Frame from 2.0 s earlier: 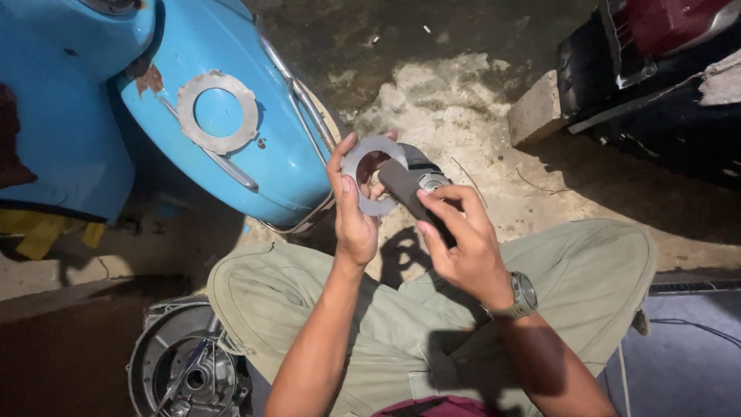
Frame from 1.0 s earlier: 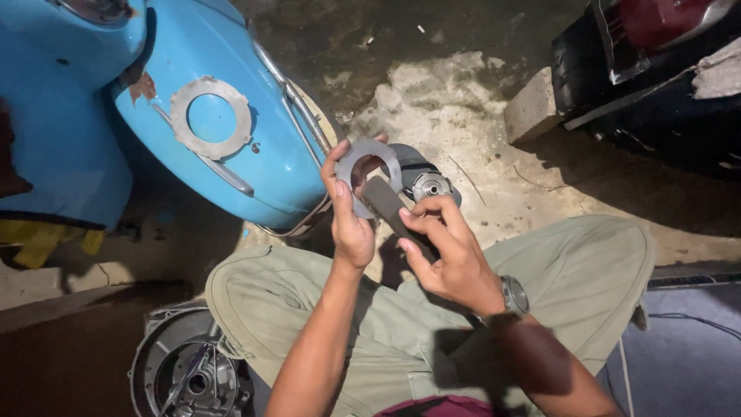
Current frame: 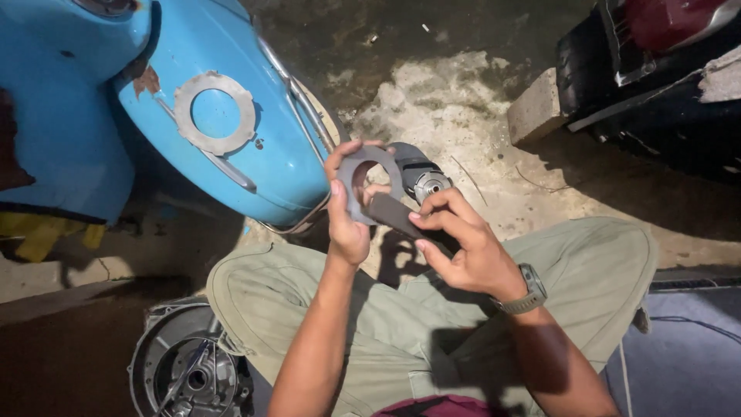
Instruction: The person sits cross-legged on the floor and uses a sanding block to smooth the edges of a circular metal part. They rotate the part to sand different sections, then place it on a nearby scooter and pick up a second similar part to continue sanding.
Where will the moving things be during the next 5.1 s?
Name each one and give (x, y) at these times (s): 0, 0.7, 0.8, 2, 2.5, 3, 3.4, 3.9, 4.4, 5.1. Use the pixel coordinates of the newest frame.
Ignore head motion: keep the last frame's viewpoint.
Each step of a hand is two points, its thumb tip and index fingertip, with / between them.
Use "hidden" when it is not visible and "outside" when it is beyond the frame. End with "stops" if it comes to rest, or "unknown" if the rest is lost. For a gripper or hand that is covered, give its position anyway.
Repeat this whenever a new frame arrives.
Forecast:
metal clutch plate ring: (370, 185) (358, 183) (358, 182) (350, 184) (359, 186) (356, 187) (355, 187) (368, 190) (358, 188) (368, 189)
left hand: (332, 179)/(357, 139) (317, 184)/(341, 147) (317, 184)/(339, 146) (312, 196)/(327, 150) (322, 197)/(339, 152) (321, 202)/(335, 155) (321, 201)/(336, 154) (339, 203)/(355, 162) (325, 201)/(339, 159) (338, 201)/(353, 162)
right hand: (417, 242)/(415, 225) (421, 233)/(416, 214) (419, 239)/(416, 220) (418, 239)/(414, 225) (407, 243)/(401, 226) (410, 240)/(407, 224) (409, 241)/(404, 224) (407, 233)/(401, 213) stops

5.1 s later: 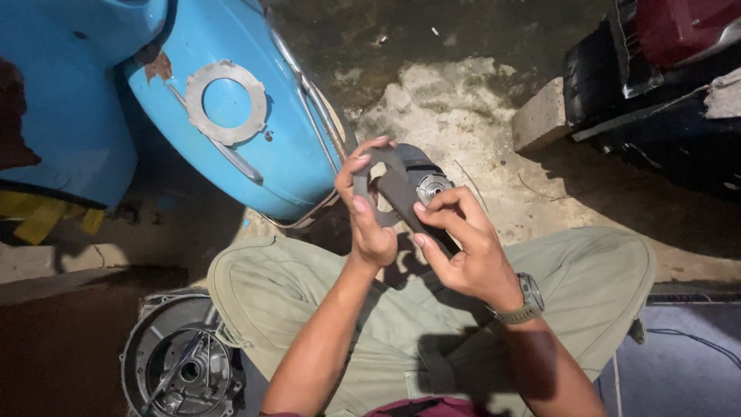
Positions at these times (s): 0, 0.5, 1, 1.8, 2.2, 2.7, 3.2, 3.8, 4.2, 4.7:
metal clutch plate ring: (381, 185) (370, 182) (376, 184) (362, 181) stops
long dark sanding block: (418, 217) (418, 221) (416, 219) (415, 225) (423, 222) (416, 228) (417, 230) (413, 233) (418, 229) (420, 230)
left hand: (351, 197)/(367, 158) (338, 193)/(354, 150) (344, 195)/(360, 154) (327, 194)/(341, 150) (326, 194)/(340, 150) stops
right hand: (417, 235)/(414, 215) (418, 238)/(414, 219) (415, 234)/(410, 215) (414, 241)/(412, 225) (421, 237)/(418, 221) (417, 247)/(413, 229) (416, 248)/(413, 232) (415, 251)/(413, 236) (419, 244)/(415, 229) (422, 245)/(418, 229)

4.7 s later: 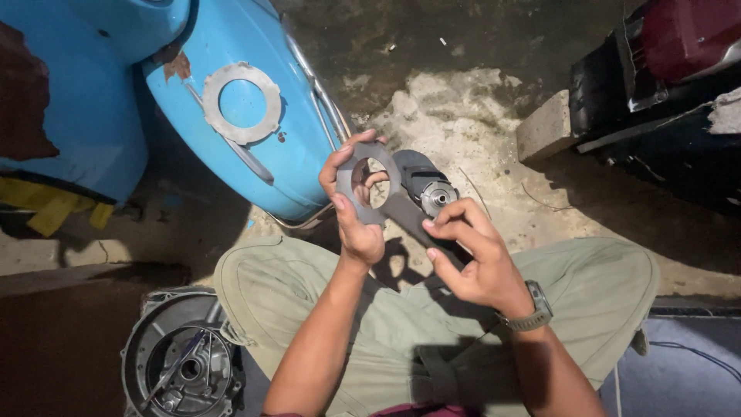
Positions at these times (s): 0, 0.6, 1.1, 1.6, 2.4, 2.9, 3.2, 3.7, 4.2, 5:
long dark sanding block: (427, 234) (432, 231) (433, 227) (429, 229) (431, 233) (435, 224) (455, 210) (432, 224) (417, 241) (425, 233)
left hand: (332, 196)/(351, 149) (332, 195)/(348, 148) (328, 196)/(345, 146) (326, 198)/(343, 147) (328, 195)/(345, 145) (326, 195)/(346, 146) (326, 199)/(353, 140) (331, 186)/(353, 122) (329, 184)/(363, 128) (340, 183)/(369, 125)
right hand: (430, 249)/(426, 233) (432, 246)/(428, 228) (433, 242)/(428, 224) (429, 247)/(426, 228) (430, 248)/(427, 229) (435, 239)/(433, 220) (453, 222)/(452, 198) (432, 237)/(426, 217) (417, 254)/(412, 239) (426, 245)/(419, 230)

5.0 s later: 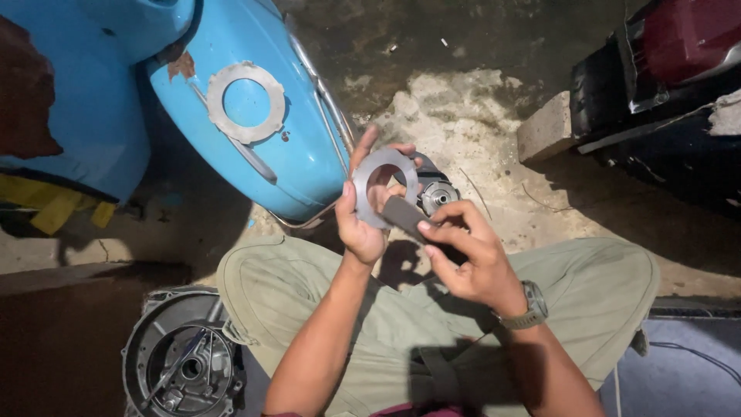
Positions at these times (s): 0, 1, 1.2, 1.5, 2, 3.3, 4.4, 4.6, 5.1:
left hand: (342, 183)/(372, 126) (337, 172)/(381, 125) (342, 172)/(375, 123) (343, 170)/(374, 123) (331, 173)/(379, 125) stops

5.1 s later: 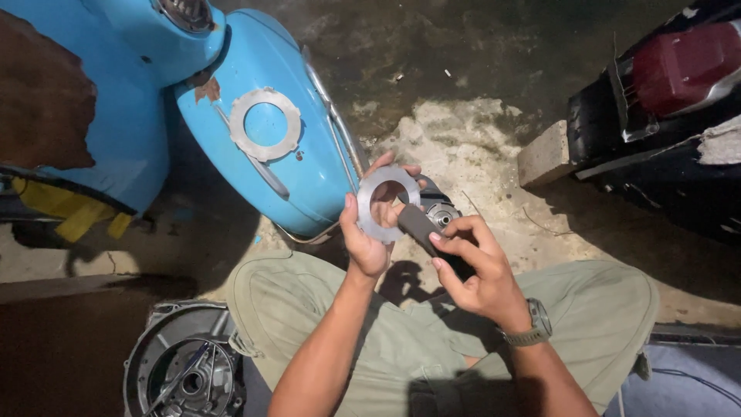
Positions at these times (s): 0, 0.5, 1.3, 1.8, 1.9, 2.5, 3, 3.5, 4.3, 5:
metal clutch plate ring: (389, 204) (389, 203) (421, 215) (428, 224) (427, 223) (431, 226) (429, 226) (426, 225) (433, 226) (440, 226)
long dark sanding block: (435, 243) (424, 254) (435, 245) (451, 231) (447, 237) (456, 229) (455, 233) (447, 236) (464, 229) (472, 228)
left hand: (343, 193)/(389, 153) (342, 195)/(391, 154) (392, 198)/(430, 169) (404, 201)/(444, 175) (403, 200)/(445, 175) (408, 203)/(449, 179) (405, 202)/(447, 178) (394, 200)/(445, 173) (395, 208)/(434, 196) (404, 208)/(441, 194)
right hand: (434, 257)/(430, 243) (425, 270)/(419, 255) (429, 259)/(426, 240) (446, 240)/(447, 223) (441, 249)/(441, 230) (449, 237)/(452, 218) (446, 242)/(449, 224) (439, 246)/(440, 226) (455, 243)/(457, 224) (464, 241)/(466, 221)

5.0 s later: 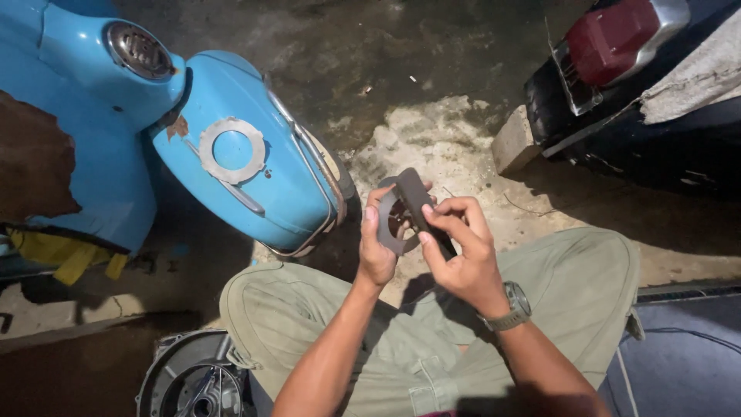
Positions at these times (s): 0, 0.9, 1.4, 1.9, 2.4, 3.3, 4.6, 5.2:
metal clutch plate ring: (402, 220) (413, 224) (413, 225) (418, 235) (405, 237) (396, 217) (405, 223) (382, 209)
long dark sanding block: (427, 217) (428, 231) (430, 230) (437, 243) (426, 229) (412, 216) (423, 221) (454, 207)
left hand: (365, 208)/(399, 192) (396, 210)/(428, 196) (391, 208)/(424, 192) (397, 215)/(443, 197) (381, 217)/(424, 204) (373, 204)/(399, 191) (386, 209)/(411, 196) (338, 193)/(375, 180)
right hand: (422, 230)/(420, 211) (419, 230)/(425, 208) (418, 230)/(426, 205) (423, 240)/(433, 216) (409, 227)/(411, 198) (403, 213)/(407, 187) (414, 211)/(422, 187) (452, 194)/(469, 165)

